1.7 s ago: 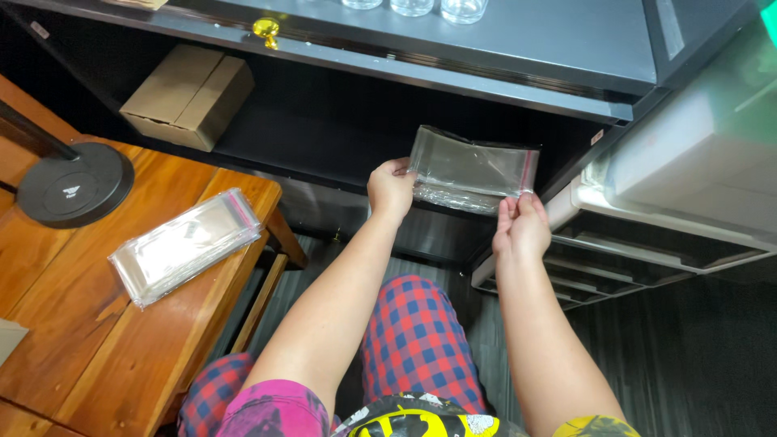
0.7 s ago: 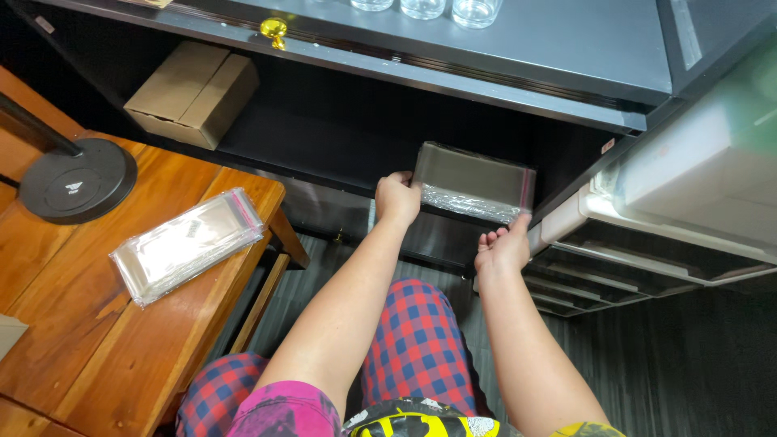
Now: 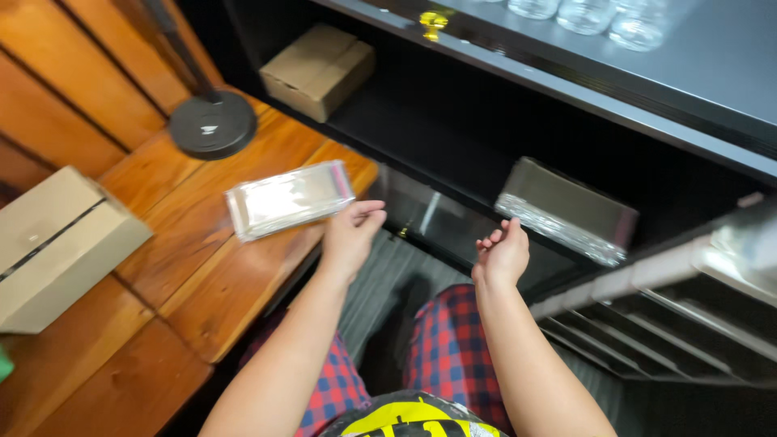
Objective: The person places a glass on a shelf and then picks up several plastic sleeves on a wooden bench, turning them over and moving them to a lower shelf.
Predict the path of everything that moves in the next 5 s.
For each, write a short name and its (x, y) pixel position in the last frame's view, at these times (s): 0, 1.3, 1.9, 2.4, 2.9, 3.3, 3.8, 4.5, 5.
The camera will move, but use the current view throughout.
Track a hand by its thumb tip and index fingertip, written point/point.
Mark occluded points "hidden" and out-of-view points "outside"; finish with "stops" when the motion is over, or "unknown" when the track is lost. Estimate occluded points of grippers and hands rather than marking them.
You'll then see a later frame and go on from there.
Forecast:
clear plastic sleeve pack with white label: (290, 198) (285, 194) (283, 195) (284, 194) (291, 185) (360, 170) (515, 182) (580, 193) (577, 199)
left hand: (381, 214)/(379, 203) (241, 222)/(232, 217) (240, 227)/(226, 216) (244, 228)/(229, 216) (247, 225)/(234, 211) (309, 204)/(295, 188) (454, 189)/(445, 171) (523, 188)/(520, 173) (521, 194)/(519, 183)
right hand: (517, 221)/(505, 225) (339, 189)/(347, 179) (341, 193)/(345, 185) (342, 192)/(346, 186) (351, 185)/(354, 178) (421, 185)/(427, 177) (573, 222)/(583, 217) (633, 240)/(640, 237) (630, 243)/(628, 246)

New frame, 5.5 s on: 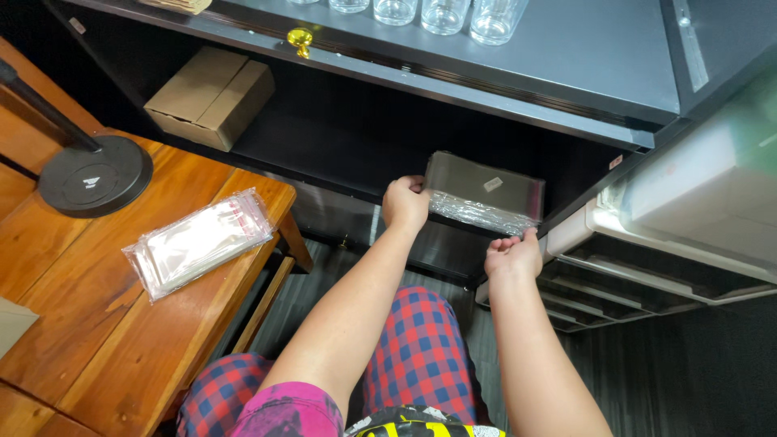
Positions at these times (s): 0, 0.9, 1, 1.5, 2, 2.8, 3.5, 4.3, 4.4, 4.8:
clear plastic sleeve pack: (202, 243) (202, 243) (202, 243) (193, 239) (187, 240) (191, 243) (212, 233) (448, 183) (462, 180) (483, 181)
left hand: (430, 193)/(423, 184) (177, 266)/(172, 259) (149, 277)/(143, 270) (151, 286)/(143, 278) (155, 283)/(147, 278) (148, 280)/(148, 279) (173, 275)/(169, 269) (402, 198)/(393, 191) (417, 193)/(408, 186) (439, 189)/(434, 182)
right hand: (533, 227)/(520, 236) (327, 212)/(329, 211) (298, 217)/(301, 211) (251, 235)/(257, 222) (235, 237)/(242, 234) (234, 239)/(242, 237) (261, 239)/(269, 230) (487, 210)/(497, 205) (498, 209)/(511, 203) (515, 208)/(528, 206)

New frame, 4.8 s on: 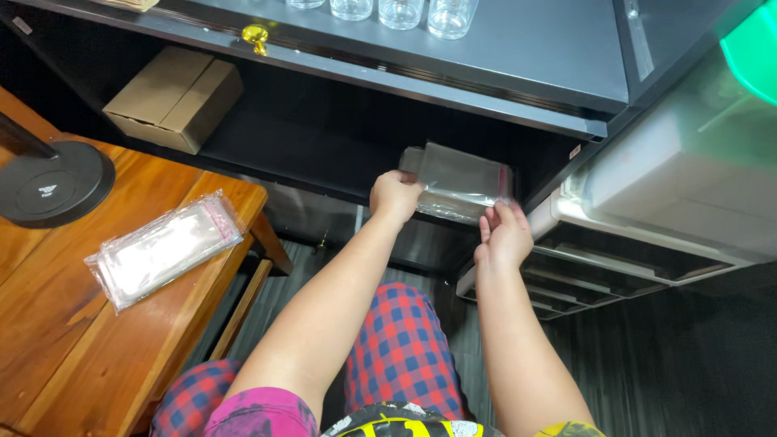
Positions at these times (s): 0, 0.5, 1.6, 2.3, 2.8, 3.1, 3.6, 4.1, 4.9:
clear plastic sleeve pack: (464, 177) (460, 183) (451, 191) stops
clear plastic sleeve pack: (168, 250) (168, 250) (168, 250) (167, 244) (167, 245) (163, 247) (160, 254) (166, 254) (214, 224)
left hand: (421, 187)/(416, 180) (417, 190)/(414, 185) (227, 253)/(222, 245) (121, 295)/(113, 290) (124, 293)/(116, 288) (122, 291)/(115, 289) (115, 291)/(110, 292) (122, 292)/(116, 289) (169, 261)/(160, 254)
right hand: (497, 203)/(509, 200) (496, 206)/(504, 209) (358, 220)/(350, 235) (236, 234)/(240, 224) (225, 234)/(233, 230) (220, 239)/(225, 236) (218, 242)/(227, 240) (220, 247)/(240, 241) (274, 229)/(283, 221)

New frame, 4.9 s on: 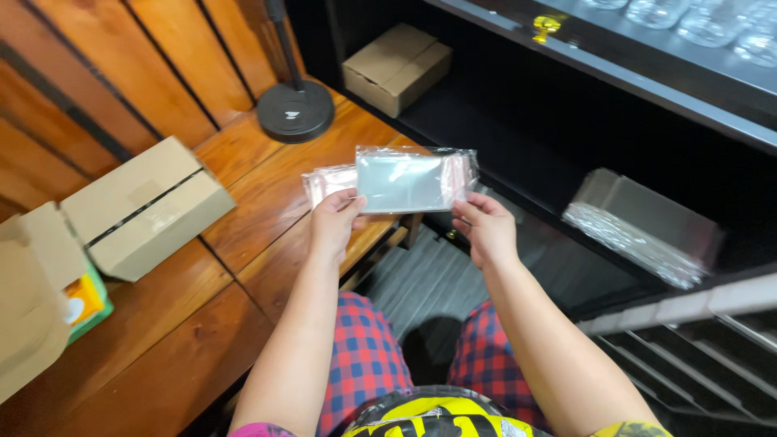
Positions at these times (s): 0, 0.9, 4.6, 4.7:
clear plastic sleeve pack: (409, 181) (652, 204) (653, 223) (653, 223)
left hand: (366, 199)/(357, 191) (595, 195)/(588, 186) (270, 266)/(210, 253) (299, 238)/(257, 230)
right hand: (455, 202)/(465, 198) (697, 246)/(708, 240) (520, 286)/(524, 275) (517, 274)/(520, 266)

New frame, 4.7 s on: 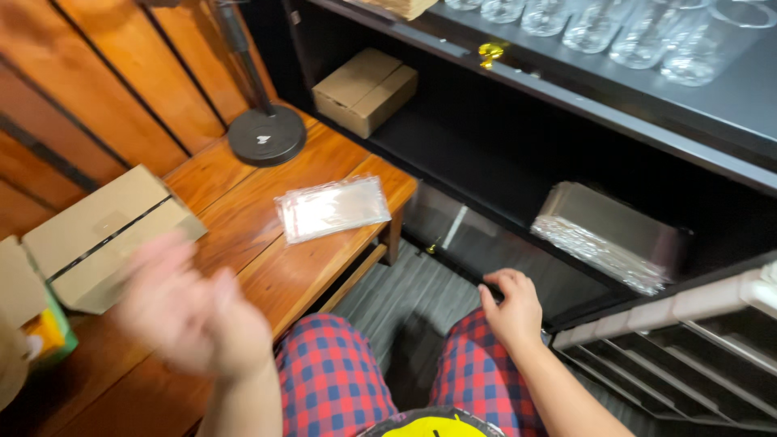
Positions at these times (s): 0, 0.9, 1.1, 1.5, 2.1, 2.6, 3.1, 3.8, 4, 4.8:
clear plastic sleeve pack: (335, 208) (332, 208) (333, 208) (332, 208) (330, 212) (370, 208) (506, 209) (619, 224) (625, 225) (617, 225)
left hand: (216, 273)/(170, 267) (318, 238)/(289, 222) (319, 236)/(284, 224) (310, 235)/(284, 224) (290, 233)/(284, 225) (328, 232)/(321, 222) (457, 222)/(451, 206) (570, 209)/(569, 195) (572, 212)/(575, 201) (566, 215)/(565, 207)
right hand: (483, 289)/(485, 281) (376, 220)/(385, 211) (374, 218)/(383, 210) (368, 214)/(377, 208) (364, 222)/(370, 216) (411, 224)/(416, 214) (547, 243)/(558, 234) (663, 260)/(669, 251) (668, 258)/(674, 248) (624, 264)/(661, 249)

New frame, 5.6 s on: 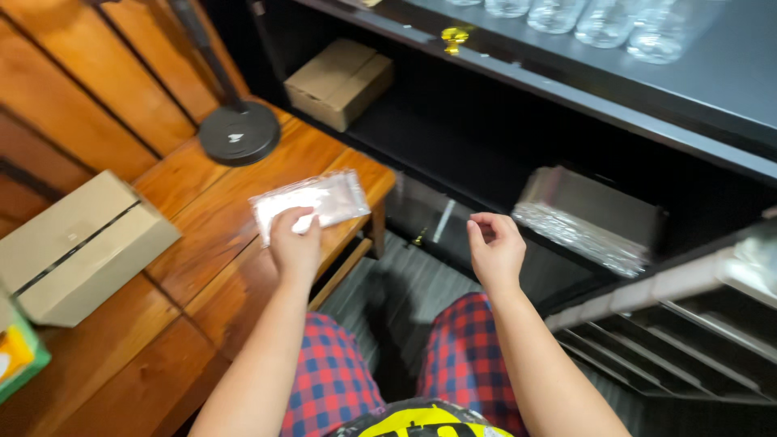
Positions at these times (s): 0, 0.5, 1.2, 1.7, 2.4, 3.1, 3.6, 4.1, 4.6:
clear plastic sleeve pack: (311, 205) (311, 205) (311, 208) (309, 213) (318, 212) (508, 195) (598, 199) (600, 205) (602, 206)
left hand: (315, 219)/(310, 211) (272, 236)/(265, 231) (267, 237)/(260, 228) (264, 241)/(256, 229) (277, 245)/(264, 230) (450, 211)/(446, 195) (538, 203)/(541, 184) (550, 208)/(549, 190) (549, 210)/(544, 190)
right hand: (471, 223)/(472, 218) (367, 217)/(376, 200) (355, 211)/(362, 203) (360, 216)/(364, 213) (374, 219)/(375, 214) (569, 230)/(575, 225) (655, 251)/(660, 236) (630, 255)/(655, 236) (608, 259)/(656, 237)

